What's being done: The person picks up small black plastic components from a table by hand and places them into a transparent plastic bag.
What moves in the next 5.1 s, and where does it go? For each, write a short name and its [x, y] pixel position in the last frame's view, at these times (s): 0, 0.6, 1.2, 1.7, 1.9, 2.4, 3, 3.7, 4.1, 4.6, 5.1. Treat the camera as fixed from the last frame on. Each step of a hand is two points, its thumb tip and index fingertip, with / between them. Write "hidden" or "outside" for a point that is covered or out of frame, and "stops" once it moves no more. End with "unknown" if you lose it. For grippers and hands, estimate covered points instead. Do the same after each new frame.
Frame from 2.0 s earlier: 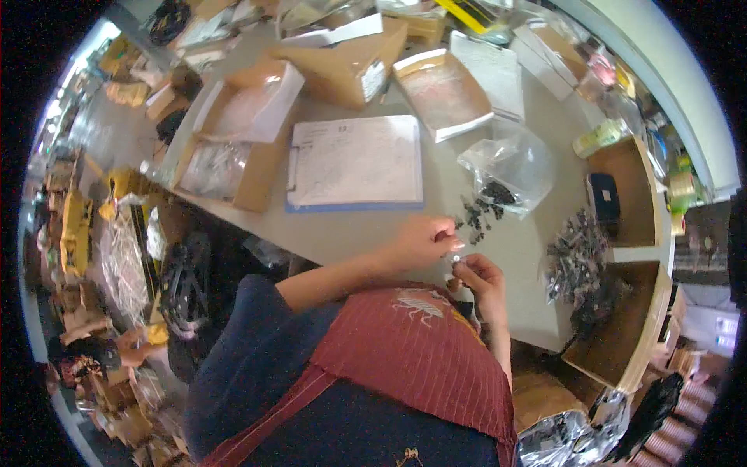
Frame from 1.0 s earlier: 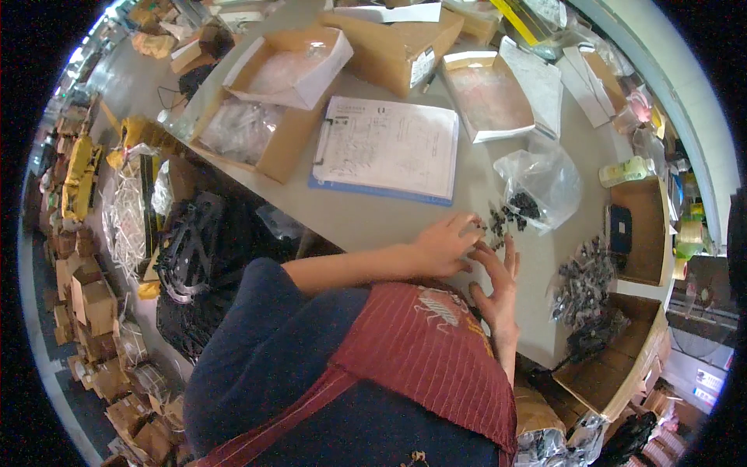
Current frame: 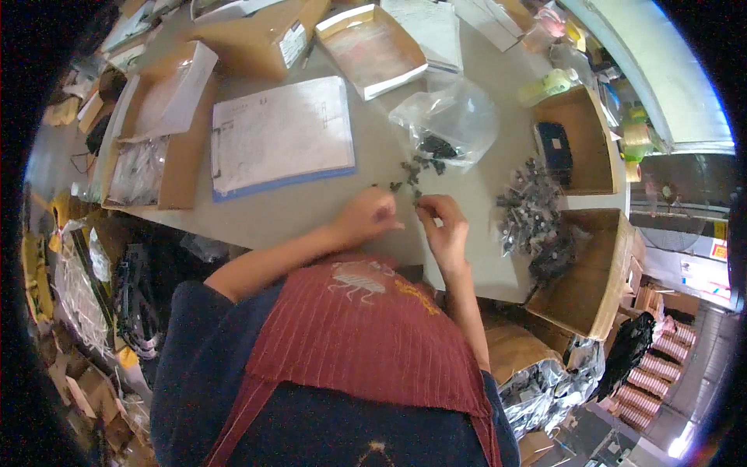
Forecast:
small clear zip bag: [386, 215] [387, 215] [387, 213] [390, 212] [388, 211] [376, 216] [374, 211] [382, 204] [377, 213] [419, 220] hidden
left hand: [400, 226]/[386, 215] [402, 226]/[385, 214] [403, 224]/[385, 214] [398, 221]/[389, 212] [394, 218]/[389, 211] [391, 223]/[377, 219] [383, 219]/[386, 201] [384, 207]/[385, 201] [380, 218]/[385, 211] [416, 202]/[416, 199] [366, 68]/[361, 69]
right hand: [422, 212]/[423, 203] [423, 193]/[429, 186] [422, 192]/[426, 184] [400, 217]/[405, 206] [402, 207]/[408, 191] [411, 207]/[411, 199] [387, 220]/[379, 206] [399, 214]/[400, 206] [386, 222]/[385, 213] [432, 222]/[427, 224] [458, 226]/[451, 226]

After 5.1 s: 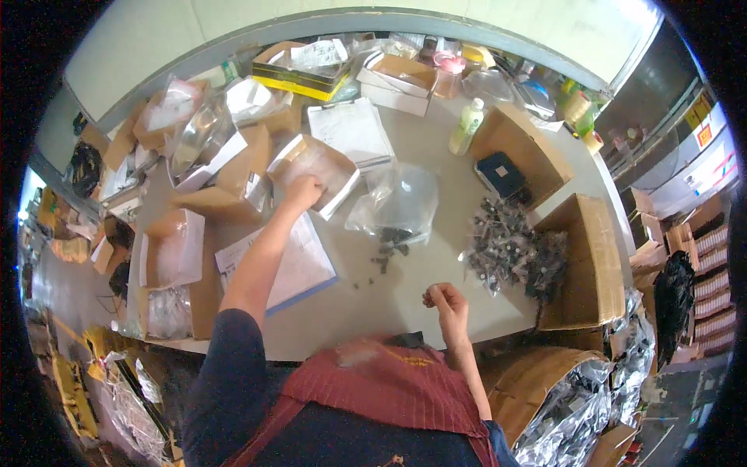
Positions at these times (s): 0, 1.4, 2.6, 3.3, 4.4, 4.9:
small clear zip bag: hidden [385, 253] [354, 303] [375, 299] [372, 299] [365, 303]
left hand: [320, 188]/[317, 189] [381, 241]/[379, 247] [358, 297]/[348, 301] [379, 304]/[370, 297] [374, 306]/[372, 296] [373, 311]/[374, 297]
right hand: [435, 289]/[431, 291] [400, 255]/[400, 248] [404, 278]/[393, 264] [408, 275]/[408, 271] [388, 295]/[381, 287] [380, 302]/[371, 295]

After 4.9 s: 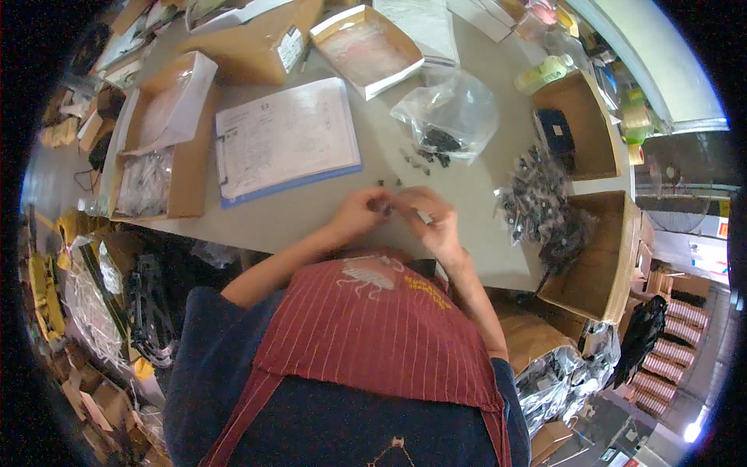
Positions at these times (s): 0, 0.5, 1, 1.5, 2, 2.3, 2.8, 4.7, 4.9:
small clear zip bag: [382, 207] [359, 199] [383, 202] [387, 199] [384, 198] [374, 193] [368, 192] [388, 195] [388, 194]
small black plastic component: [381, 182] [380, 185] [394, 194] hidden hidden hidden hidden hidden hidden
left hand: [387, 219]/[394, 203] [360, 212]/[366, 194] [379, 213]/[389, 198] [389, 212]/[396, 200] [387, 211]/[394, 197] [380, 207]/[383, 191] [368, 200]/[376, 186] [391, 194]/[385, 190] [389, 188]/[385, 185]
right hand: [407, 211]/[401, 200] [388, 192]/[381, 185] [403, 204]/[399, 190] [421, 173]/[418, 162] [402, 199]/[402, 187] [387, 166]/[383, 156] [384, 189]/[383, 180] [400, 196]/[399, 192] [406, 197]/[407, 202]

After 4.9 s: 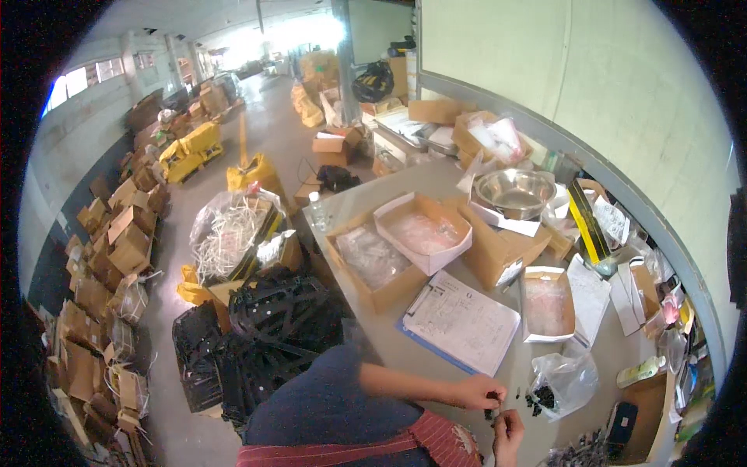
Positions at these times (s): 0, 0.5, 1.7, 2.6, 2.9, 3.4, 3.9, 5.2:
small clear zip bag: [493, 409] [490, 427] [501, 421] [505, 425] [507, 425] [507, 423] [508, 424] hidden
left hand: [496, 406]/[495, 403] [494, 415]/[497, 419] [491, 422]/[492, 421] [492, 421]/[494, 422] [492, 428]/[499, 424] [492, 427]/[497, 421] [500, 421]/[503, 419] [551, 304]/[545, 304]
right hand: [502, 417]/[499, 421] [496, 427]/[495, 425] [499, 430]/[513, 418] [501, 435]/[521, 422] [501, 434]/[523, 422] [494, 436]/[523, 421] [502, 433]/[522, 420] [504, 445]/[514, 436]

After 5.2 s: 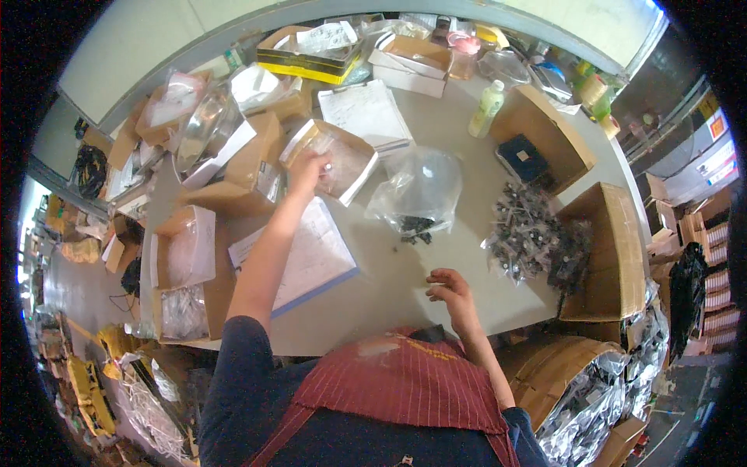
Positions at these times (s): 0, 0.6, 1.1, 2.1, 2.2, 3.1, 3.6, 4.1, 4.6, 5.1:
small clear zip bag: [326, 167] [407, 253] [410, 274] [409, 288] [406, 290] [393, 282] [394, 282] [398, 280] [394, 277] [385, 285]
left hand: [330, 157]/[328, 161] [398, 258]/[395, 253] [399, 275]/[402, 275] [413, 300]/[409, 283] [409, 300]/[406, 281] [401, 284]/[394, 282] [402, 282]/[393, 281] [400, 284]/[394, 277] [404, 281]/[395, 278] [396, 288]/[387, 285]
right hand: [436, 290]/[435, 274] [427, 254]/[427, 247] [417, 277]/[423, 256] [429, 302]/[416, 281] [426, 306]/[411, 287] [428, 264]/[422, 247] [425, 269]/[423, 256] [411, 281]/[408, 273] [418, 263]/[417, 251] [413, 270]/[410, 264]

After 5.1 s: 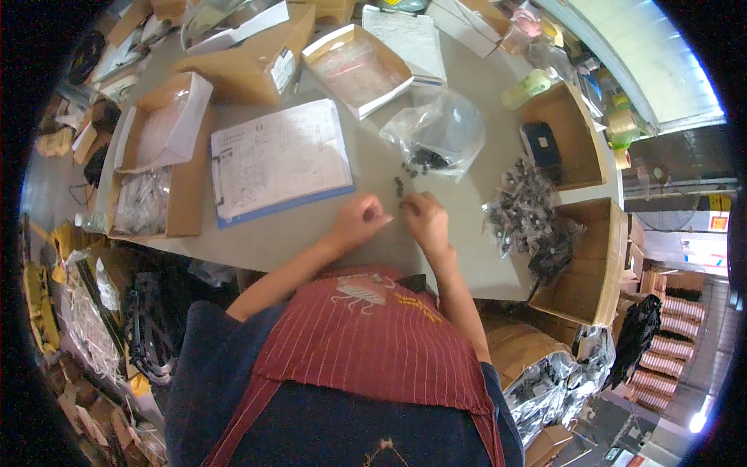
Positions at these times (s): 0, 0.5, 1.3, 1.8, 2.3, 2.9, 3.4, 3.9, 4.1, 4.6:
small clear zip bag: [375, 215] [378, 214] [377, 210] [380, 210] [380, 209] [383, 219] [499, 207] hidden hidden hidden
small clear zip bag: hidden hidden hidden hidden hidden hidden hidden hidden [371, 66] [367, 98]
left hand: [386, 221]/[377, 215] [384, 218]/[377, 213] [388, 218]/[378, 213] [389, 217]/[383, 207] [378, 216]/[379, 203] [377, 211]/[379, 208] [387, 96]/[389, 91] [384, 71]/[380, 70] [373, 64]/[378, 60] [366, 91]/[369, 88]
right hand: [409, 207]/[407, 200] [399, 207]/[402, 197] [399, 191]/[401, 178] [387, 212]/[383, 199] [394, 219]/[391, 209] [394, 220]/[392, 214] [491, 211]/[481, 212] [458, 228]/[453, 226] [445, 207]/[448, 198] [411, 177]/[413, 153]

